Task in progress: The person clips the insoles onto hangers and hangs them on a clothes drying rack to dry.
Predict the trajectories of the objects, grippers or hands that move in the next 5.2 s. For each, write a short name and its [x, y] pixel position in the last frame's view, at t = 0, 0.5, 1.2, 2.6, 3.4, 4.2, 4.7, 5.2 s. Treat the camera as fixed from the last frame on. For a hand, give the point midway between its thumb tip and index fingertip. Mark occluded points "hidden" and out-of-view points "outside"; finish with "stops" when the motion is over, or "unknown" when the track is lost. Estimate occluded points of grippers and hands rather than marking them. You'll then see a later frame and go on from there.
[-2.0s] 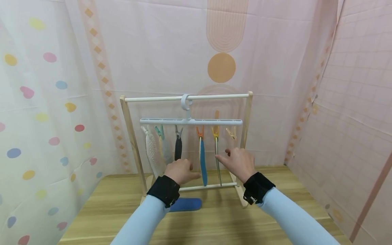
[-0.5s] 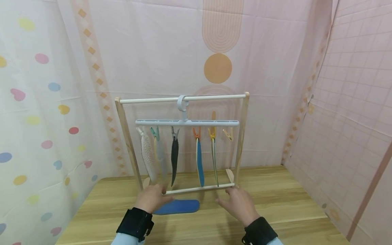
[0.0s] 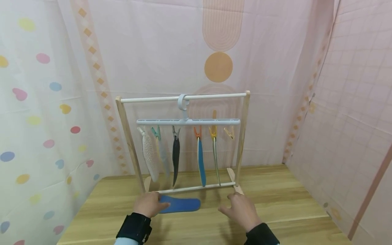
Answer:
dark blue insole: [176, 204] [176, 204] [176, 204] [176, 205] [179, 209] stops
left hand: [156, 205] [152, 208] [149, 207] [148, 203] [152, 204] [152, 201] stops
right hand: [214, 203] [213, 208] [212, 215] stops

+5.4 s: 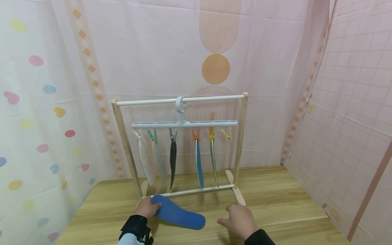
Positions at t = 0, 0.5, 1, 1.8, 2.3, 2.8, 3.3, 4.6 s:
dark blue insole: [178, 214] [180, 210] [182, 204] [186, 203] [191, 202] [194, 198] [198, 196] [206, 190]
left hand: [147, 201] [155, 196] [160, 190] [172, 186] [178, 186] [182, 183] [186, 181] [195, 175]
right hand: [213, 216] [214, 213] [214, 211] [216, 206] [218, 204] [219, 203] [220, 200] [222, 194]

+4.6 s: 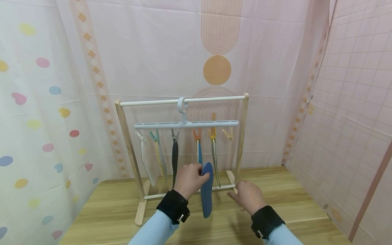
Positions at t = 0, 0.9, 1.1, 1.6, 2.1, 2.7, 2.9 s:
dark blue insole: [207, 190] [212, 186] [213, 184] [215, 180] [218, 176] [219, 173] hidden
left hand: [196, 175] [202, 172] [203, 170] [205, 166] [208, 162] [210, 158] unknown
right hand: [223, 194] [228, 178] [228, 174] [228, 161] [224, 147] [217, 137] unknown

